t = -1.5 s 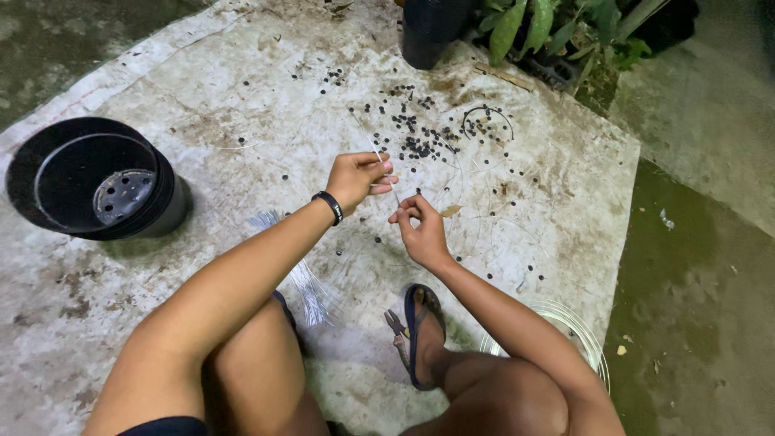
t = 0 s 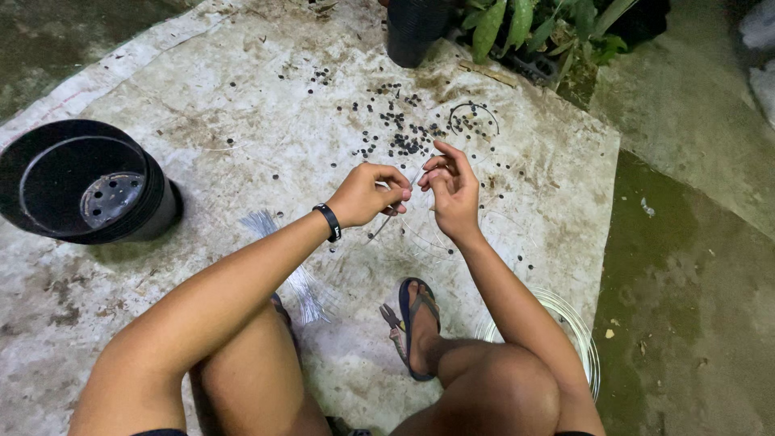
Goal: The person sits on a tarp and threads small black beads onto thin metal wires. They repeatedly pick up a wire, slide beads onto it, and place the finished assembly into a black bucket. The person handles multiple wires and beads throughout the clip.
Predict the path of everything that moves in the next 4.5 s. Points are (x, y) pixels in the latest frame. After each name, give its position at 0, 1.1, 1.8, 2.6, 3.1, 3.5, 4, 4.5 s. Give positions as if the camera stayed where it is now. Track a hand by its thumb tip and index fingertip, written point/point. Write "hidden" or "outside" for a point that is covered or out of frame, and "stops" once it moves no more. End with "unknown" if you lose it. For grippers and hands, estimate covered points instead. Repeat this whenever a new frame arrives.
right hand: (432, 171)/(435, 142) (425, 180)/(420, 161) (415, 188)/(407, 172) (409, 179)/(410, 179) (416, 183)/(413, 180) (419, 187)/(410, 177) (413, 180)/(409, 181) (417, 174)/(416, 177)

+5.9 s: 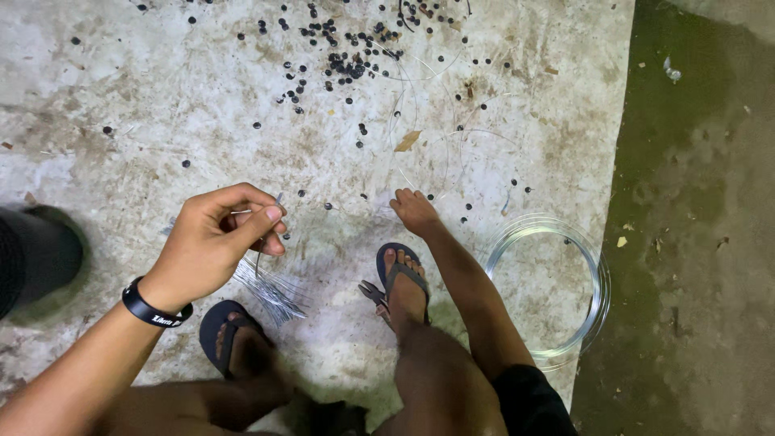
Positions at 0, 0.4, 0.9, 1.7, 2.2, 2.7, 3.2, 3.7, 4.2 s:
bunch of short thin wires: (265, 234) (263, 236) (269, 226) (279, 226) (275, 240) (271, 238) (270, 243) (275, 240) (272, 235)
thin wire strands: hidden (402, 194) (395, 178) (338, 224) (319, 230) (320, 216) (320, 219) (319, 228) (315, 231)
left hand: (274, 215)/(280, 218) (272, 211)/(279, 215) (283, 194)/(286, 195) (321, 191)/(319, 196) (318, 199)/(319, 199) (324, 218)/(321, 215) (328, 226)/(325, 223) (327, 224)/(324, 221) (322, 216)/(319, 215)
right hand: (394, 206)/(388, 203) (398, 203)/(389, 195) (389, 168)/(384, 166) (332, 206)/(330, 202) (310, 228)/(308, 222) (349, 184)/(342, 140) (328, 169)/(338, 117) (322, 179)/(326, 137) (328, 191)/(316, 177)

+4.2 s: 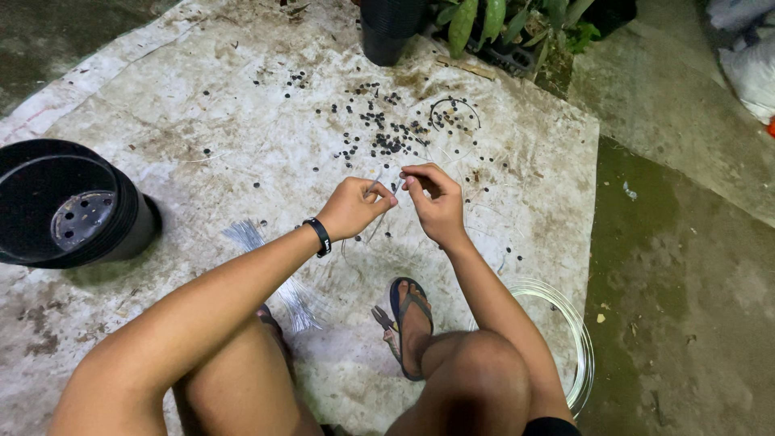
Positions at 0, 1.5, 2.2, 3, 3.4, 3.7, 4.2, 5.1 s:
bunch of short thin wires: (356, 211) (358, 204) (356, 204) (356, 201) (356, 208) (362, 202) (375, 200) (377, 207)
left hand: (394, 202)/(389, 205) (395, 197)/(389, 201) (392, 197)/(387, 201) (388, 190)/(389, 194) (366, 169)/(379, 179) (377, 170)/(376, 175) (387, 181)/(386, 181) (389, 185)/(388, 185)
right hand: (408, 179)/(403, 170) (399, 190)/(399, 193) (404, 191)/(395, 185) (388, 198)/(386, 197) (392, 198)/(390, 199) (394, 198)/(391, 197) (391, 196)/(387, 196) (387, 197)/(385, 197)

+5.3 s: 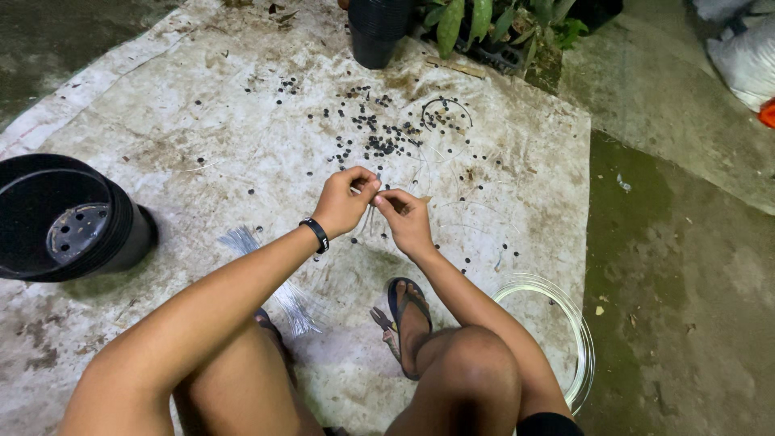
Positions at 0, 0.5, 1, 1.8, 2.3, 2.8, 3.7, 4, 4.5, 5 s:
bunch of short thin wires: (369, 207) (372, 203) (377, 203) (376, 209) (370, 209) (371, 197) (321, 187) (304, 211) (359, 210) (394, 214)
left hand: (378, 184)/(376, 183) (377, 177)/(374, 177) (379, 183)/(381, 179) (384, 191)/(385, 192) (377, 188)/(378, 187) (372, 172)/(373, 173) (320, 185)/(322, 184) (299, 203)/(303, 202) (358, 201)/(360, 201) (385, 197)/(387, 197)
right hand: (376, 197)/(373, 195) (372, 197)/(363, 198) (377, 197)/(367, 201) (388, 200)/(384, 174) (378, 202)/(384, 172) (368, 202)/(358, 201) (412, 209)/(411, 198) (443, 234)/(433, 224) (443, 216)/(442, 212) (412, 221)/(413, 218)

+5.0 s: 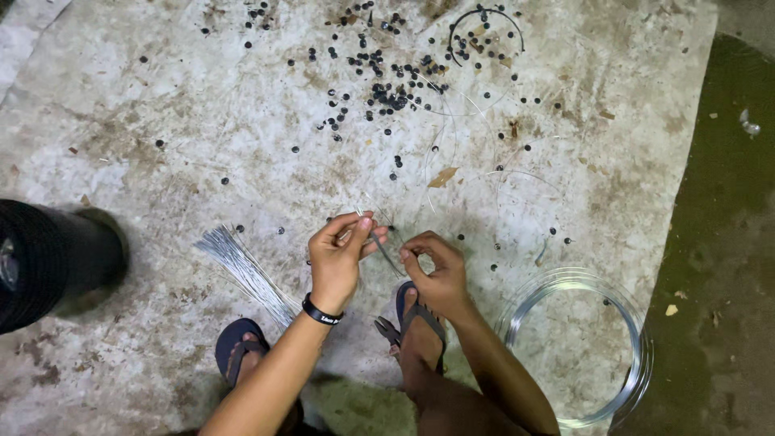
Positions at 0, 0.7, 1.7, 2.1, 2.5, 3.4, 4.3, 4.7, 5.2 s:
bunch of short thin wires: (379, 245) (362, 246) (364, 252) (349, 265) (346, 267) (370, 290) (387, 285) (393, 282) (398, 277)
left hand: (365, 223)/(370, 217) (343, 227)/(349, 222) (355, 234)/(359, 228) (344, 249)/(346, 240) (345, 257)/(347, 250) (372, 277)/(376, 271) (392, 272)/(399, 267) (399, 275)/(404, 268) (401, 276)/(407, 270)
right hand: (405, 253)/(406, 249) (389, 266)/(389, 260) (413, 228)/(411, 223) (451, 231)/(452, 226) (466, 216)/(469, 217) (406, 284)/(403, 283) (401, 267)/(400, 250) (404, 262)/(400, 256) (410, 263)/(403, 255)

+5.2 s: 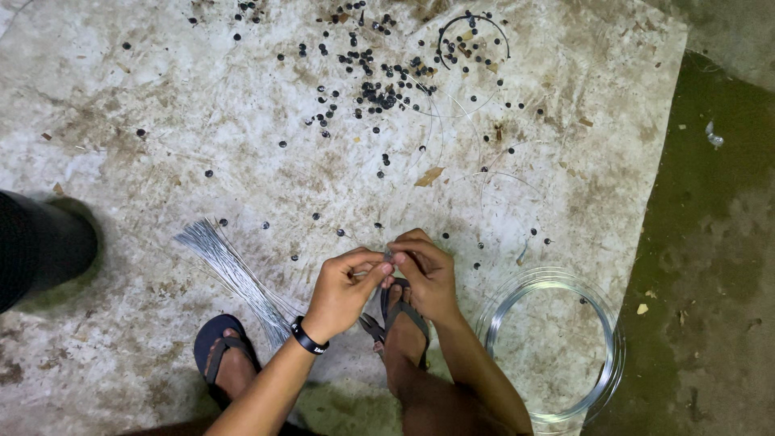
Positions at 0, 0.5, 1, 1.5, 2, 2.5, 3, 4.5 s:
bunch of short thin wires: (384, 269) (387, 269) (372, 249) (375, 251) (381, 252) (385, 258) (379, 270) (362, 264)
left hand: (387, 269)/(393, 262) (386, 265)/(393, 260) (370, 236)/(372, 233) (375, 239)/(376, 229) (382, 241)/(385, 231) (387, 249)/(392, 239) (386, 258)/(390, 251) (366, 255)/(368, 251)
right hand: (396, 255)/(389, 247) (398, 256)/(388, 246) (371, 267)/(362, 260) (380, 263)/(368, 272) (385, 267)/(376, 278) (389, 275)/(384, 289) (409, 259)/(394, 236) (480, 211)/(483, 210)

